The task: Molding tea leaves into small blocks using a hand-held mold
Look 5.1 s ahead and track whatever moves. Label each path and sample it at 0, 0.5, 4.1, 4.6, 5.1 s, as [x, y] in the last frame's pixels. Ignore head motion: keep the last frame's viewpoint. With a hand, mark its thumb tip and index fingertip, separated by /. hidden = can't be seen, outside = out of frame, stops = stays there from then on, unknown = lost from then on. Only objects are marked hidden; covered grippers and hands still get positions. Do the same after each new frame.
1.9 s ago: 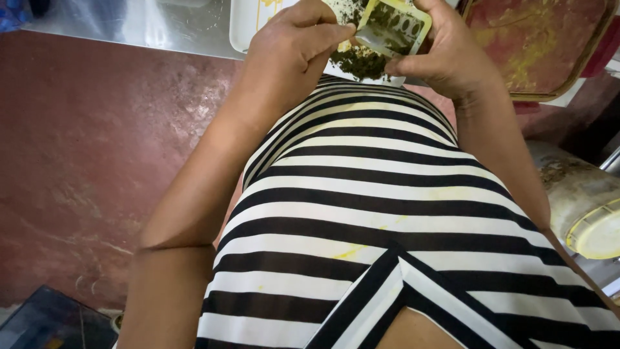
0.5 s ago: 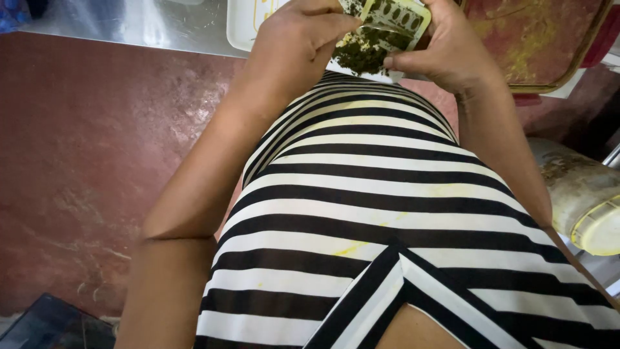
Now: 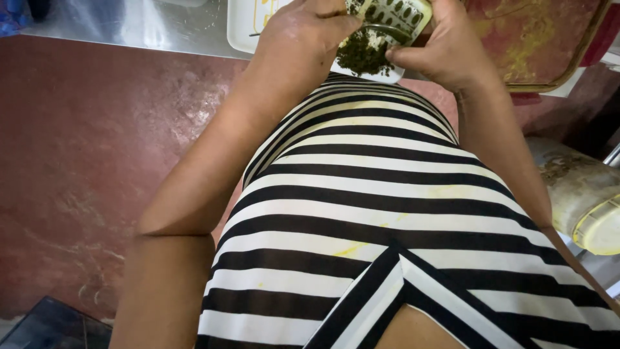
small metal spoon: [373, 27] [372, 25] [364, 8] [364, 11] [357, 17]
left hand: [334, 32]/[356, 20] [351, 29]/[348, 20] [333, 24]/[325, 35] [317, 10]/[332, 17] [322, 27]/[330, 40]
right hand: [387, 50]/[393, 7] [388, 44]/[393, 0] [396, 59]/[384, 11] [397, 58]/[387, 19] [399, 51]/[398, 30]

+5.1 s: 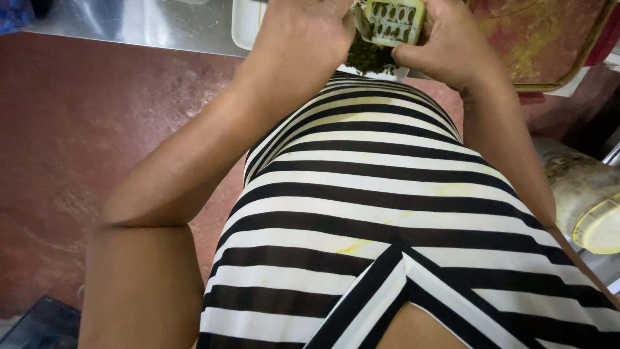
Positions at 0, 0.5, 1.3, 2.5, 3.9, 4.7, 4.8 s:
small yellow-green mold: [393, 21] [390, 21] [403, 9] [396, 18] [395, 15] outside outside
small metal spoon: [358, 16] [359, 18] hidden [383, 7] [351, 6] outside outside
left hand: [324, 26]/[332, 40] [316, 24]/[324, 29] [291, 4]/[309, 1] [340, 16]/[369, 4] [312, 37]/[316, 27] [284, 11]/outside [291, 15]/outside
right hand: [401, 50]/[400, 30] [399, 46]/[391, 10] [400, 38]/outside [394, 50]/outside [397, 42]/[396, 9] [414, 12]/outside [413, 20]/outside

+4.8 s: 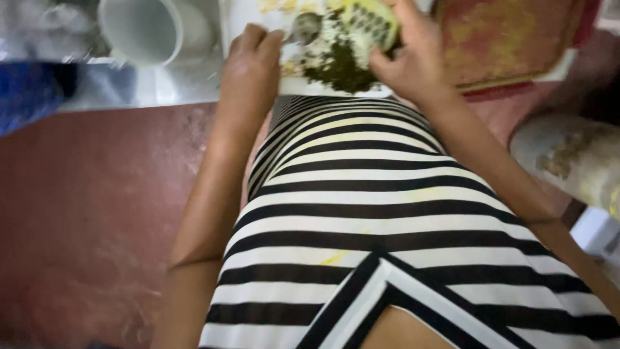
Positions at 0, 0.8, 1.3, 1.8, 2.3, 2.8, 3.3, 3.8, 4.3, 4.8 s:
small yellow-green mold: [369, 22] [483, 53] [488, 44] [479, 45] [482, 66] [481, 66] [476, 69] [456, 56] [461, 80] [450, 87]
small metal spoon: [295, 33] [375, 21] stops
left hand: [267, 56]/[279, 35] [415, 75]/[427, 42] [464, 42]/[459, 41] [463, 31]/[447, 35] [456, 76]/[457, 64] [460, 67]/[467, 69] [460, 70]/[468, 65] [444, 49]/[433, 40] [443, 79]/[449, 70] [435, 87]/[442, 76]
right hand: [375, 43]/[377, 12] [484, 77]/[488, 35] [519, 33]/[493, 58] [496, 45]/[506, 34] [489, 76]/[507, 63] [478, 82]/[496, 64] [474, 87]/[493, 69] [461, 65]/[473, 71] [463, 94]/[474, 83] [456, 101]/[466, 94]

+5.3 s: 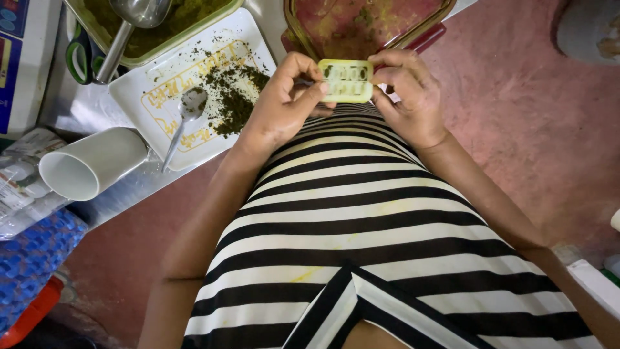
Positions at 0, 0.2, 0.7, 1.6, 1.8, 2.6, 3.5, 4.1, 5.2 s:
small yellow-green mold: [346, 80] [333, 74] [328, 64] [321, 58] [320, 59] [358, 47] [355, 39] [320, 8] [304, 40]
red plastic lid with brown rim: [365, 12] [365, 12] [365, 12] [365, 12] [365, 12] [365, 12] [365, 12] [378, 21] [374, 18]
left hand: [321, 91]/[316, 83] [311, 87]/[307, 77] [307, 78]/[297, 68] [302, 72]/[289, 64] [302, 73]/[289, 65] [328, 66]/[326, 46] [332, 50]/[321, 38] [308, 10]/outside [287, 58]/[290, 46]
right hand: [369, 80]/[375, 78] [385, 57]/[387, 57] [412, 17]/[378, 16] [415, 12]/outside [414, 12]/[384, 7] [382, 50]/[385, 40] [368, 58]/[382, 39] outside [441, 3]/outside

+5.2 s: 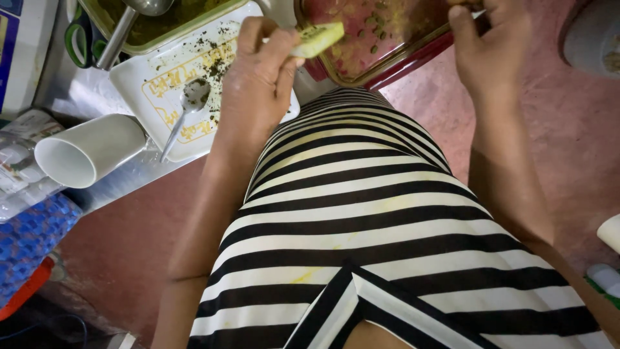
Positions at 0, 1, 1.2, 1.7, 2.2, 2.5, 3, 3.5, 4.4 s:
small yellow-green mold: [316, 40] [398, 33] [425, 7] [332, 61] [326, 76] [329, 74] [341, 71] [346, 71] [333, 69]
small metal spoon: [186, 111] [186, 111] [189, 96] [163, 105] [194, 103] [182, 100] [151, 115] [197, 100] [213, 75]
red plastic lid with brown rim: [387, 19] [380, 5] stops
left hand: [297, 58]/[301, 46] [249, 80]/[250, 72] [182, 106]/[176, 96] [164, 127]/[162, 123] [187, 121]/[196, 116] [180, 127]/[183, 110] [162, 152]/[161, 124] [194, 140]/[195, 109] [205, 96]/[217, 78]
right hand: [458, 10]/[450, 5] [422, 36]/[433, 15] [450, 14]/outside [355, 62]/[356, 50] [346, 78]/[348, 67] [349, 73]/[351, 64] [363, 73]/[366, 60] [368, 70]/[368, 58] [354, 67]/[355, 54]

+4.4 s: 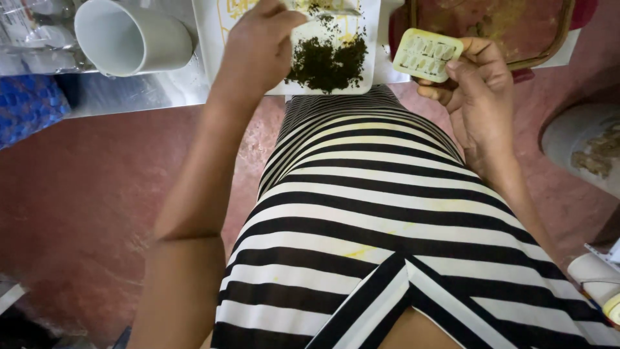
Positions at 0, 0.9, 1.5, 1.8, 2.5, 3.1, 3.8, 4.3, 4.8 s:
small yellow-green mold: [427, 55] [375, 81] [367, 71] [356, 51] [368, 1] [396, 9] [344, 10] [336, 17] [338, 17]
small metal spoon: [320, 11] [285, 57] [307, 69] [315, 53] [246, 28] outside [266, 57] [272, 83] [295, 82]
left hand: [285, 34]/[305, 21] [260, 84]/[268, 72] [287, 86]/[298, 80] [290, 79]/[299, 61] [227, 62]/[235, 38] [254, 36]/[268, 5] [234, 83]/[254, 65] [254, 116]/[258, 94] [268, 113]/[280, 84]
right hand: [449, 60]/[455, 48] [392, 78]/[397, 66] [384, 63]/[382, 46] [376, 58]/[368, 33] [389, 7]/outside [421, 17]/outside [366, 15]/[366, 13] [355, 25]/outside [356, 36]/outside

